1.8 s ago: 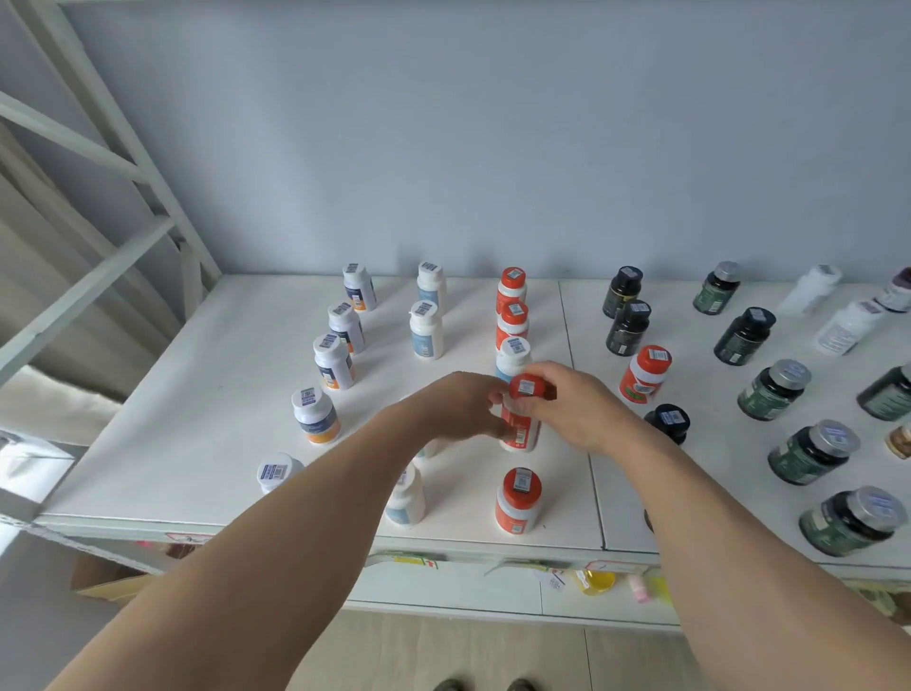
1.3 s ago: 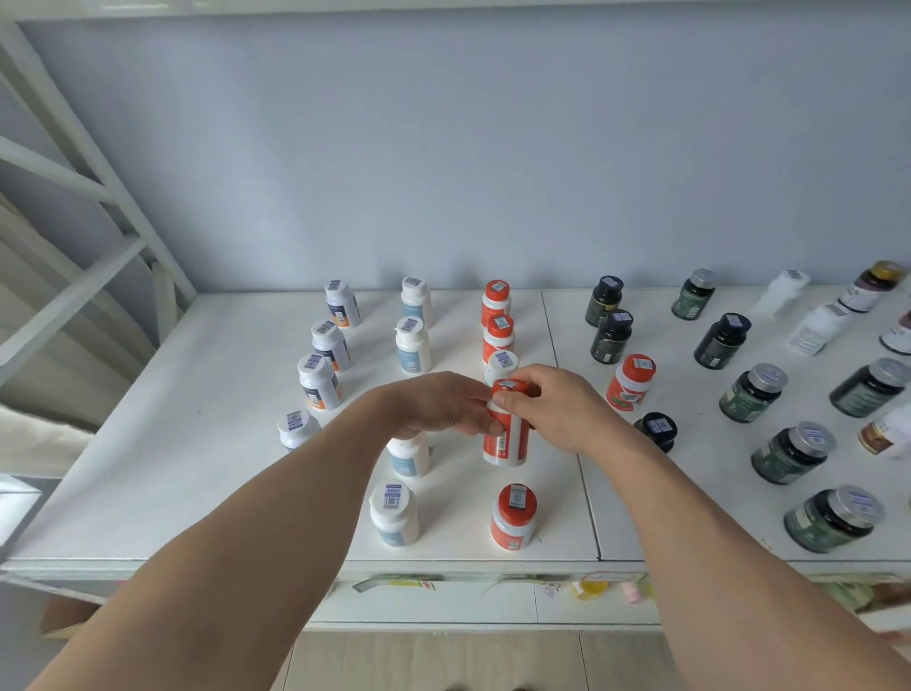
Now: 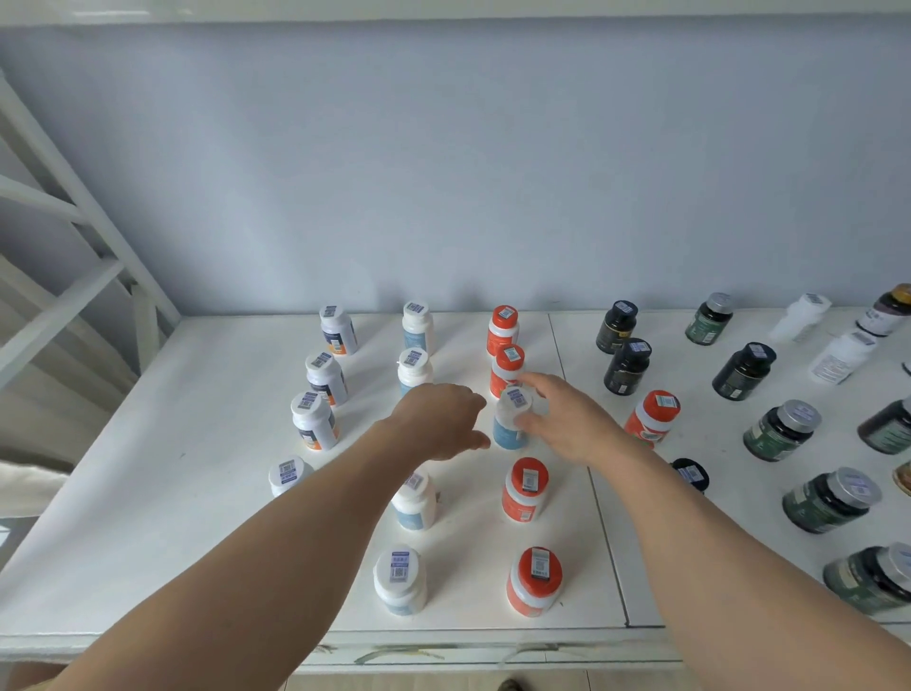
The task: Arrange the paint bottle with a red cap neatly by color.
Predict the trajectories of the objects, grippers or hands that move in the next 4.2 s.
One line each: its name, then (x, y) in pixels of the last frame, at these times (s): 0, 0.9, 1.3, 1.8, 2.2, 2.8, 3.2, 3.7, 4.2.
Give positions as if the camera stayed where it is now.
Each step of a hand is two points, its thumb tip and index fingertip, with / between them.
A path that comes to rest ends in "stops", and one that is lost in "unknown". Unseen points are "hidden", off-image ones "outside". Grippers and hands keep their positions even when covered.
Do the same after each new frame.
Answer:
white bottle with blue label: (511, 417) (506, 401) (507, 400) (458, 413) (422, 426) (414, 428) (411, 435) stops
left hand: (492, 435)/(482, 399) (497, 422)/(502, 402) (497, 420)/(501, 401) (435, 405)/(436, 385) (392, 408)/(389, 397) (383, 384)/(391, 369) (456, 364)/(459, 341) (494, 382)/(486, 348) (505, 380)/(505, 368)
right hand: (512, 414)/(516, 371) (493, 364)/(509, 348) (495, 365)/(507, 348) (446, 403)/(454, 374) (403, 422)/(413, 393) (390, 429)/(408, 393) (493, 358)/(505, 334) (503, 368)/(503, 341) (496, 340)/(506, 325)

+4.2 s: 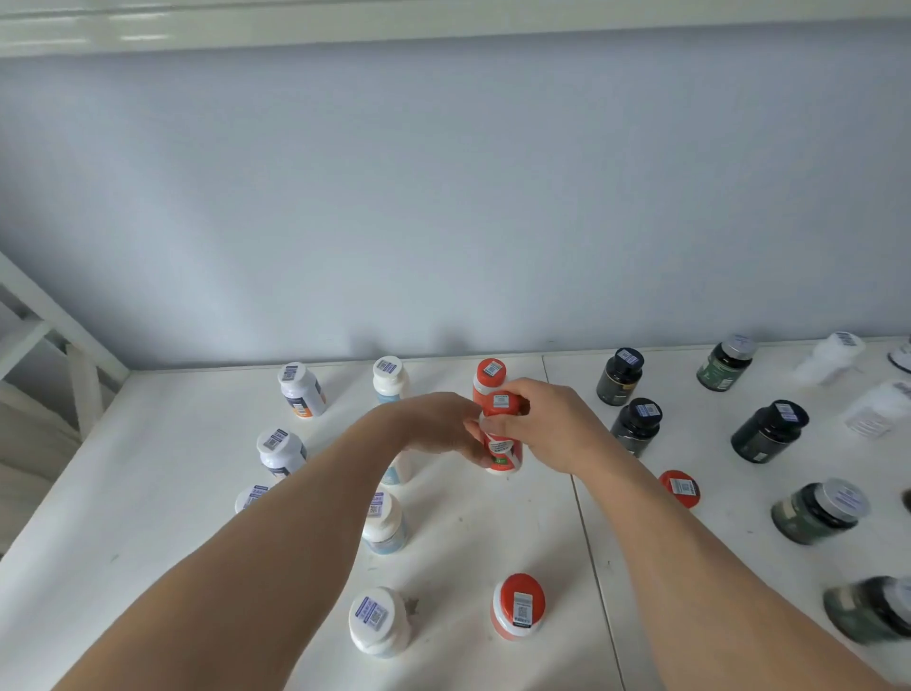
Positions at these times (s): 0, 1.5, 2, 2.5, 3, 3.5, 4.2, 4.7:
red-capped bottle: (501, 432) (501, 453) stops
left hand: (491, 463)/(492, 441) (474, 406)/(463, 379) (485, 404)/(491, 388) (490, 403)/(497, 387) (488, 406)/(489, 385) (462, 395)/(462, 376) (479, 391)/(474, 381) (516, 499)/(508, 467)
right hand: (477, 421)/(490, 394) (478, 389)/(487, 353) (479, 348)/(486, 326) (482, 345)/(490, 328) (486, 352)/(494, 331) (479, 385)/(486, 352) (502, 406)/(501, 388) (555, 504)/(549, 462)

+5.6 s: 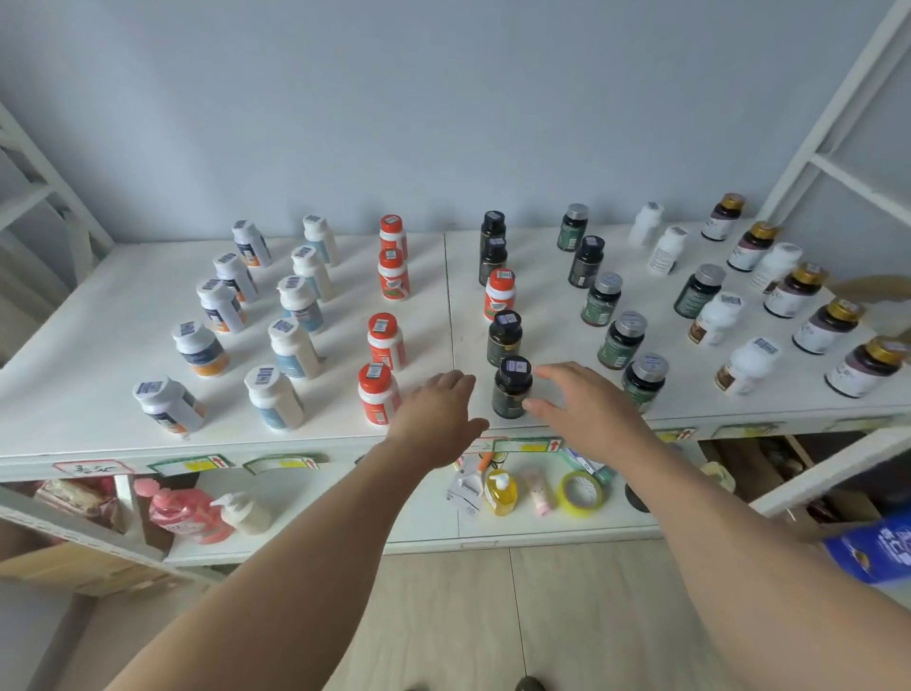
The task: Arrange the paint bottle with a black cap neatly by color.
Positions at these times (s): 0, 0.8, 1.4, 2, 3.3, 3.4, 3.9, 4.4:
left hand: (488, 416)/(472, 373) (501, 437)/(475, 391) (509, 431)/(477, 386) (511, 409)/(509, 390) (500, 403)/(494, 366) (496, 402)/(493, 365) (486, 354)/(473, 326) (500, 345)/(497, 332)
right hand: (526, 395)/(535, 361) (552, 438)/(549, 399) (543, 408)/(553, 374) (496, 356)/(508, 350) (503, 380)/(504, 353) (501, 382)/(506, 350) (507, 321)/(511, 291) (495, 306)/(493, 291)

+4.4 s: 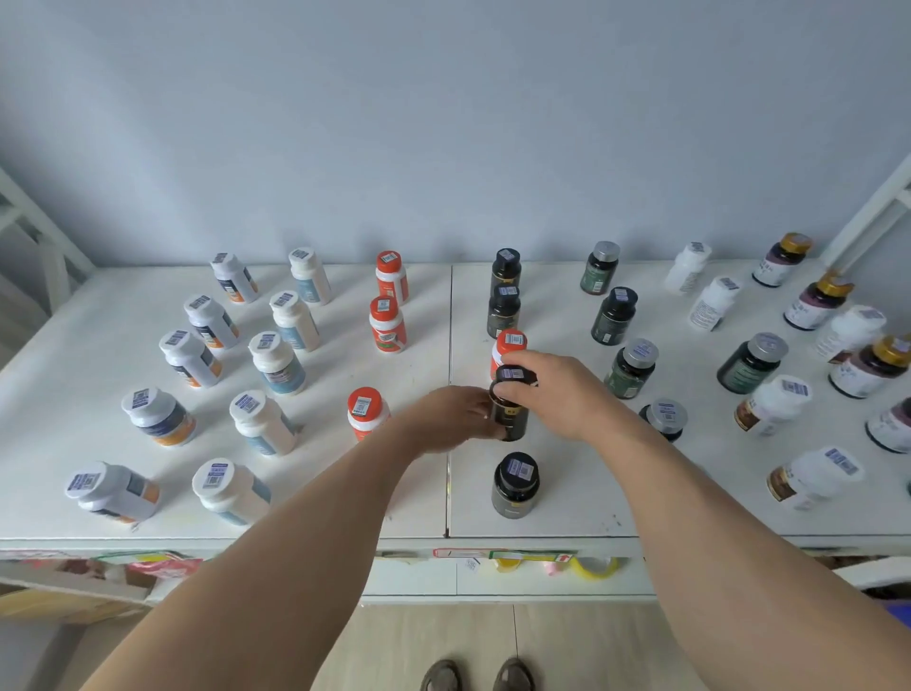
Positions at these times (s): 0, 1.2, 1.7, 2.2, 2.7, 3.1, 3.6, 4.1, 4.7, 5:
red-capped bottle: (508, 349) (508, 349) (508, 349) (510, 358) (509, 345) (511, 346) (515, 343) (491, 340) (419, 355) (398, 368)
left hand: (503, 430)/(501, 407) (490, 423)/(489, 388) (487, 409)/(489, 374) (486, 369)/(482, 330) (503, 358)/(504, 352) (498, 359)/(501, 354) (505, 350)/(507, 347) (465, 328)/(469, 311) (382, 319)/(390, 313) (356, 326)/(366, 319)
right hand: (498, 387)/(498, 363) (504, 393)/(502, 365) (500, 387)/(506, 357) (499, 352)/(507, 317) (498, 321)/(503, 308) (499, 308)/(504, 312) (500, 305)/(506, 308) (477, 325)/(487, 306) (392, 341)/(409, 316) (364, 357)/(383, 327)

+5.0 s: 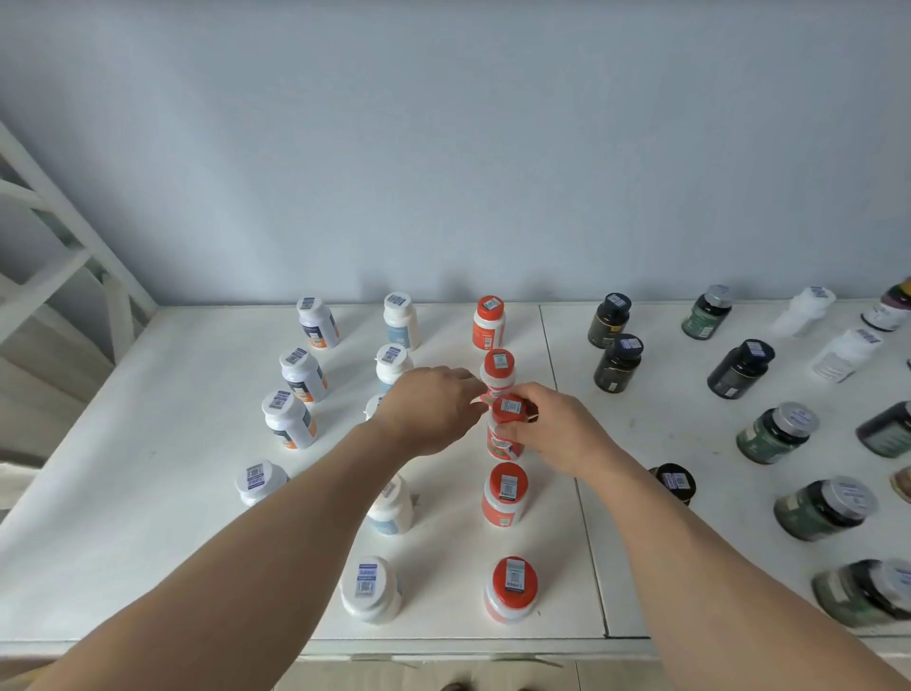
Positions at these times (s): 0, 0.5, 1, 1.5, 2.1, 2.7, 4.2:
black bottle with black cap: (618, 363) (618, 363) (618, 363) (621, 357) (630, 348) (627, 359) (625, 366)
black bottle with black cap: (609, 318) (609, 318) (609, 318) (609, 318) (609, 318) (609, 318) (619, 294)
left hand: (488, 394)/(489, 381) (486, 389)/(484, 377) (577, 353)/(570, 335) (608, 378)/(589, 346) (628, 366)/(629, 352) (601, 372)/(595, 346) (614, 314)/(615, 304)
right hand: (494, 426)/(504, 388) (485, 433)/(496, 389) (616, 340)/(623, 315) (626, 346)/(623, 322) (630, 321)/(639, 322) (626, 345)/(625, 328) (615, 276)/(621, 270)

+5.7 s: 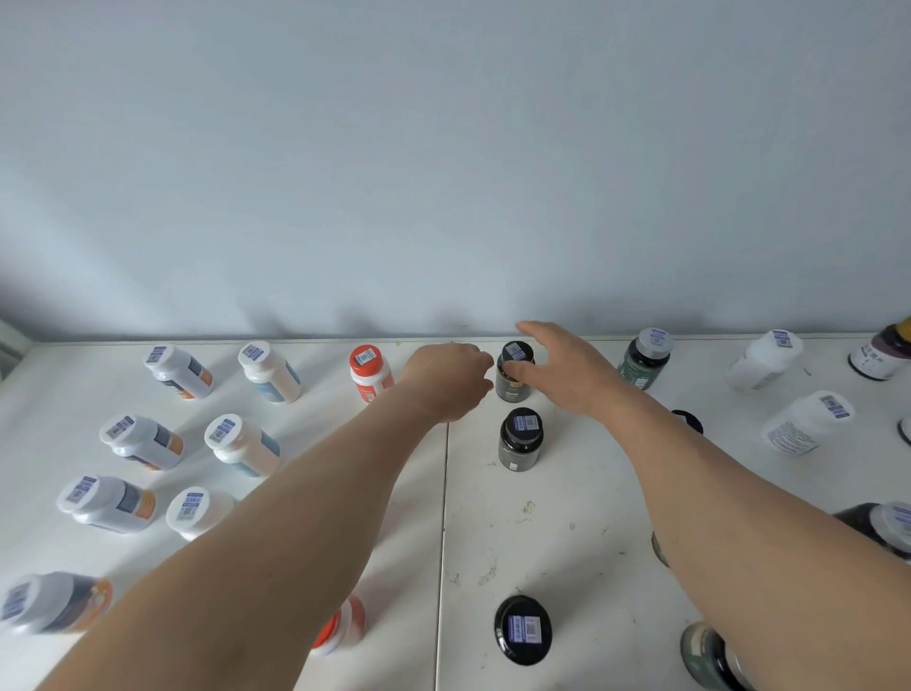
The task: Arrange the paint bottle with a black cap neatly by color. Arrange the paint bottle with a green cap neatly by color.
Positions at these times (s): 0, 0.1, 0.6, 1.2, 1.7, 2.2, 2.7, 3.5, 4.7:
left hand: (488, 374)/(483, 361) (484, 370)/(475, 362) (490, 416)/(476, 414) outside/(588, 667) outside outside outside outside outside
right hand: (508, 361)/(517, 321) (514, 358)/(512, 339) (532, 430)/(536, 423) outside/(657, 651) outside outside outside outside outside

